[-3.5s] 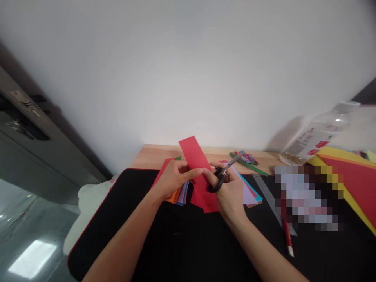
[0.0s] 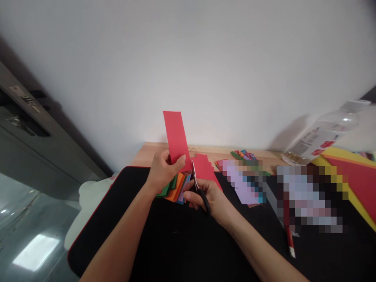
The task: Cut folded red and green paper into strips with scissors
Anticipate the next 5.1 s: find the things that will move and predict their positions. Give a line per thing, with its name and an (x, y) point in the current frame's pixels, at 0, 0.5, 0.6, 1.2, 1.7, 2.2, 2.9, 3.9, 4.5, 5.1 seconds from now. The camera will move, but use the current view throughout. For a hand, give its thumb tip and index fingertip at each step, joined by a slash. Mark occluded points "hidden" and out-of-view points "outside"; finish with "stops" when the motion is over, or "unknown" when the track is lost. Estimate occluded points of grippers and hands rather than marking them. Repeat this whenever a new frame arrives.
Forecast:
black-handled scissors: (197, 185) (214, 173) (218, 171) (212, 175) (187, 184) (200, 184) (209, 176) (225, 169) (229, 169) (231, 168)
red paper strip: (177, 141) (191, 145) (198, 147) (200, 199) stops
folded red paper sheet: (162, 169) (162, 169) (162, 169) (162, 169) (171, 162) (167, 170) (172, 143) (201, 151) stops
left hand: (188, 156)/(185, 162) (197, 163)/(194, 168) (199, 166)/(198, 169) (177, 167)/(174, 159) (172, 166)/(167, 160) (170, 167)/(166, 159) (166, 144)/(167, 149) (192, 160)/(179, 141) (194, 163)/(190, 151) (198, 166)/(197, 158)
right hand: (181, 198)/(185, 195) (197, 172)/(200, 170) (201, 170)/(205, 167) (202, 172)/(206, 166) (194, 196)/(185, 185) (190, 182)/(193, 175) (193, 176)/(198, 165) (210, 165)/(214, 161) (214, 162)/(220, 161) (216, 162)/(222, 161)

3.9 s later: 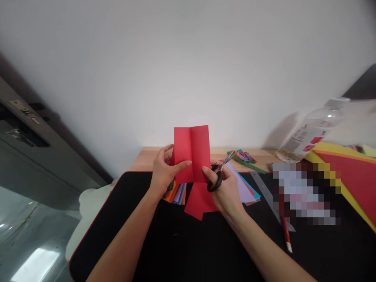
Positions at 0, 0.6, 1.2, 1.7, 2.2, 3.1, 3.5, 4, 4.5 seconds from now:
black-handled scissors: (220, 170) (224, 169) (225, 169) (223, 168) (193, 190) stops
folded red paper sheet: (192, 154) (193, 154) (193, 154) (188, 154) (165, 148) (177, 147) stops
left hand: (188, 163)/(175, 145) (189, 165)/(186, 154) (194, 168)/(193, 160) (186, 161)/(184, 155) (171, 151)/(162, 147) (182, 155)/(180, 152) (180, 154)/(179, 154) (181, 155)/(180, 155) (181, 156)/(180, 157)
right hand: (205, 167)/(210, 163) (209, 164)/(215, 162) (211, 163)/(217, 162) (210, 164)/(215, 160) (179, 200)/(179, 184) (180, 205)/(178, 190) (177, 203)/(177, 195) stops

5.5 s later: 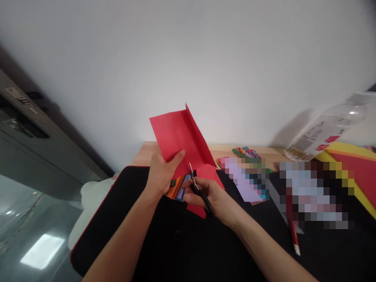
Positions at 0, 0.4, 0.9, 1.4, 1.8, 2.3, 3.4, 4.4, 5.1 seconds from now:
folded red paper sheet: (181, 143) (181, 142) (181, 142) (181, 142) (180, 142) (180, 142) (183, 150) (186, 153) (187, 153)

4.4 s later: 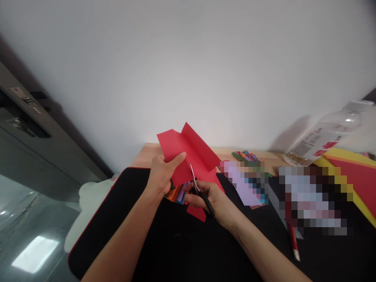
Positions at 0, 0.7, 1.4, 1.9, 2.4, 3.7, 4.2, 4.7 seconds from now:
right hand: (183, 199)/(184, 195) (183, 199)/(184, 193) (181, 199)/(187, 197) (181, 199)/(188, 197) (181, 202)/(187, 199) (182, 200)/(194, 203) (182, 200)/(191, 203) (182, 199)/(191, 203)

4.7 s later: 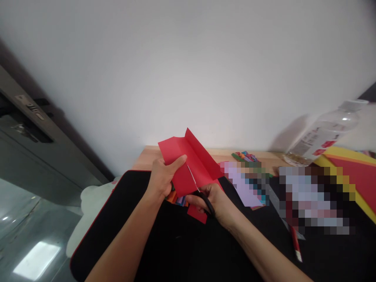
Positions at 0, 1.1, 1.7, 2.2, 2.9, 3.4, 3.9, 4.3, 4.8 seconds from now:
black-handled scissors: (199, 191) (222, 171) (219, 171) (235, 169) (224, 171) (223, 172) (197, 192) stops
folded red paper sheet: (189, 161) (194, 145) (183, 173) (201, 184) (196, 155) (193, 154) (173, 144) (177, 152) (179, 155)
left hand: (187, 156)/(184, 159) (180, 178)/(198, 153) unknown
right hand: (182, 201)/(191, 204) (208, 171)/(211, 168) (204, 176)/(208, 169) (220, 164)/(225, 159) (207, 170)/(211, 162) (205, 171)/(209, 164) (185, 208)/(183, 194) (183, 208)/(180, 197) (182, 206)/(181, 196)

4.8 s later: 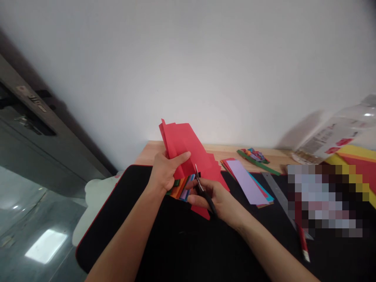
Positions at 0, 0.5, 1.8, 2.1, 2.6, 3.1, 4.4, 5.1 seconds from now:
left hand: (191, 153)/(186, 148) (192, 153)/(186, 149) (191, 152)/(185, 149) (191, 152)/(185, 149) (191, 152)/(185, 148) (190, 152)/(184, 148) (195, 155)/(191, 154) (194, 155)/(191, 153)
right hand: (186, 202)/(185, 192) (186, 202)/(186, 192) (185, 202)/(186, 195) (185, 201)/(187, 196) (185, 200)/(188, 199) (184, 199)/(190, 200) (187, 199)/(186, 190) (185, 196)/(190, 196)

